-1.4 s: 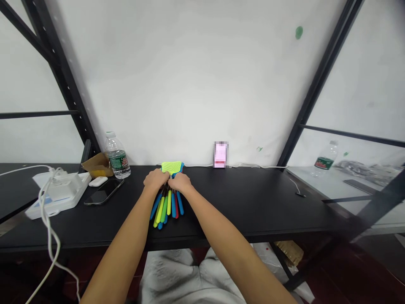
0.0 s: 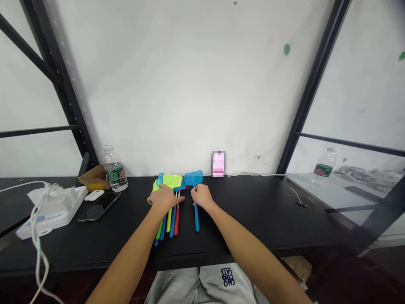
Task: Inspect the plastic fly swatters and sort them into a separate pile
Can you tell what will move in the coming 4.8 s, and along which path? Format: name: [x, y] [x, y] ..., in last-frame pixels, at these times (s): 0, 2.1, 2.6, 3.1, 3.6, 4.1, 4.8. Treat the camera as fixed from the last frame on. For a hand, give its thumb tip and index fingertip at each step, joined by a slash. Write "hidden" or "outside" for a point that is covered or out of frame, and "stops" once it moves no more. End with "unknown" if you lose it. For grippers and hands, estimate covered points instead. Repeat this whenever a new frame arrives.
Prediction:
blue fly swatter with metal shaft: [196, 200] [213, 194] [214, 190] [205, 196] [204, 199] [205, 204] [207, 206]
blue fly swatter head: [194, 178] [214, 165] [229, 171] [220, 176] [216, 179] [221, 185] [220, 188]
blue handle grip: [197, 219] [211, 218] [200, 221] [190, 224] [191, 228] [190, 231] [191, 233]
right hand: [193, 191]/[193, 195] [213, 179]/[213, 187] [217, 179]/[215, 185] [213, 178]/[214, 188] [219, 176]/[221, 185] [240, 171]/[236, 177] [220, 178]/[222, 174]

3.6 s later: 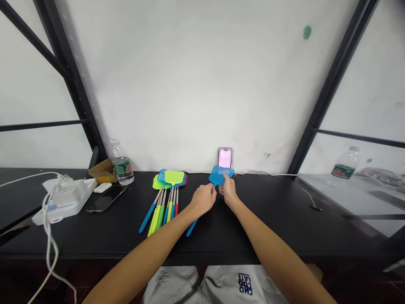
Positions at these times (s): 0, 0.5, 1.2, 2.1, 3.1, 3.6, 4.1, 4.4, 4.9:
blue fly swatter with metal shaft: [208, 197] [208, 202] [210, 204] [212, 203] [212, 205] [212, 205] [212, 202] stops
blue fly swatter head: [221, 176] [226, 182] [225, 185] [227, 187] [229, 189] [230, 190] stops
left hand: [214, 188]/[213, 193] [217, 193]/[216, 202] [218, 198]/[218, 203] [220, 197]/[218, 204] [222, 199]/[219, 207] [224, 199]/[219, 207] [225, 197]/[219, 205] stops
right hand: [224, 173]/[226, 182] [247, 169]/[242, 175] [225, 176]/[227, 171] [224, 175]/[227, 168] [231, 172]/[228, 177] [235, 172]/[230, 177] [237, 172]/[233, 178] stops

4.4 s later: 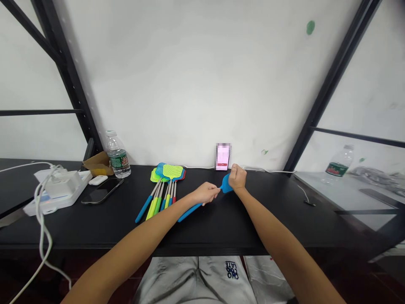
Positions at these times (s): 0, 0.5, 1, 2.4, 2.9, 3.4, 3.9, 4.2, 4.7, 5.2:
blue fly swatter with metal shaft: [209, 195] [209, 194] [202, 198] [203, 193] [202, 192] [208, 187] [213, 186] [211, 182] stops
blue fly swatter head: [230, 182] [230, 183] [237, 183] [242, 186] stops
left hand: [223, 189]/[216, 197] [222, 189]/[215, 197] [216, 186]/[211, 195] [210, 187]/[207, 192] [209, 185]/[204, 184] [210, 189]/[206, 187] [212, 190]/[209, 193] [210, 188]/[207, 191] stops
right hand: [234, 166]/[230, 172] [236, 165]/[232, 171] [239, 166]/[240, 173] [216, 177]/[218, 180] [209, 183]/[209, 184] [216, 179]/[217, 180] unknown

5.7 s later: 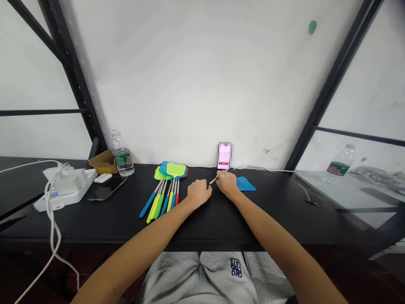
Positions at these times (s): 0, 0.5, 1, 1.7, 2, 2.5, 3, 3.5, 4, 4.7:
blue fly swatter with metal shaft: [213, 181] [218, 180] [216, 175] [208, 171] [201, 172] [204, 172] [205, 171] [197, 169] [195, 169] [206, 168]
blue handle grip: hidden [206, 203] [216, 201] [216, 201] [216, 201] [216, 201] [222, 198] [221, 193] [218, 190] [212, 187]
left hand: [209, 187]/[206, 188] [210, 186]/[207, 185] [215, 183]/[211, 184] [211, 183]/[210, 186] [207, 183]/[207, 181] [208, 178]/[206, 182] [209, 178]/[207, 183] [203, 170]/[205, 177] [201, 167]/[204, 176] [211, 173]/[210, 177]
right hand: [219, 177]/[219, 177] [213, 173]/[217, 175] [211, 173]/[218, 175] [211, 173]/[215, 174] [215, 171]/[219, 176] [212, 185]/[224, 194] [215, 189]/[220, 192] [209, 188]/[212, 189] [210, 183]/[210, 184] [209, 179]/[209, 181]

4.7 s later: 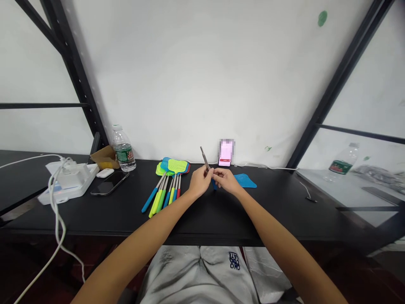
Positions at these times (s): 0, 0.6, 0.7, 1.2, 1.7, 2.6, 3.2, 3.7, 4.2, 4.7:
blue fly swatter with metal shaft: [207, 164] [210, 165] [210, 164] [209, 164] [215, 175] [218, 180] [218, 181] [217, 180] [214, 166] [219, 171]
blue fly swatter head: [245, 181] [242, 181] [242, 180] [241, 182] [241, 169] [240, 170] [239, 172] [238, 171] [233, 144] [242, 152]
blue handle grip: [214, 182] [210, 175] [210, 174] [208, 175] hidden hidden hidden hidden hidden hidden
left hand: [212, 170]/[211, 173] [214, 173]/[211, 179] [214, 175]/[211, 180] [211, 173]/[212, 175] [212, 179]/[209, 183] [213, 183]/[211, 188] [213, 184]/[212, 188] [212, 184]/[211, 188] [211, 172]/[212, 176] [216, 177]/[216, 180]
right hand: [211, 175]/[210, 177] [236, 170]/[244, 172] [236, 173]/[250, 173] [231, 180]/[245, 176] [249, 162]/[248, 169] [246, 161]/[245, 169] [240, 163]/[243, 172] [238, 163]/[241, 171] [226, 165]/[225, 173] [218, 167]/[220, 179]

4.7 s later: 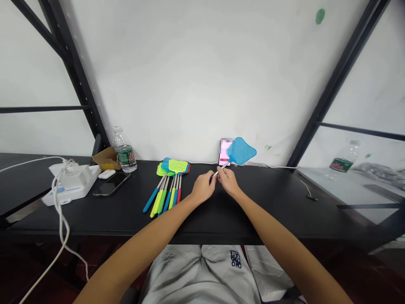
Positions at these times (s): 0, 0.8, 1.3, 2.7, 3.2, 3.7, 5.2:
blue fly swatter with metal shaft: [220, 171] [226, 170] [241, 166] [261, 183] stops
blue fly swatter head: [241, 151] [240, 157] [260, 152] [252, 170] stops
blue handle grip: hidden [219, 177] [227, 177] [270, 200] stops
blue fly swatter: hidden hidden hidden [178, 181] [179, 181] [185, 183] [207, 189]
left hand: [216, 176]/[216, 179] [215, 172]/[215, 178] [214, 174]/[213, 179] [198, 180]/[189, 175] [197, 179]/[188, 176] [190, 181]/[189, 176] [215, 185]/[217, 181]
right hand: [218, 167]/[220, 178] [223, 166]/[229, 175] [238, 165]/[238, 168] [256, 184]/[262, 184] [255, 185]/[262, 184] [256, 181]/[263, 180] [230, 164]/[231, 164]

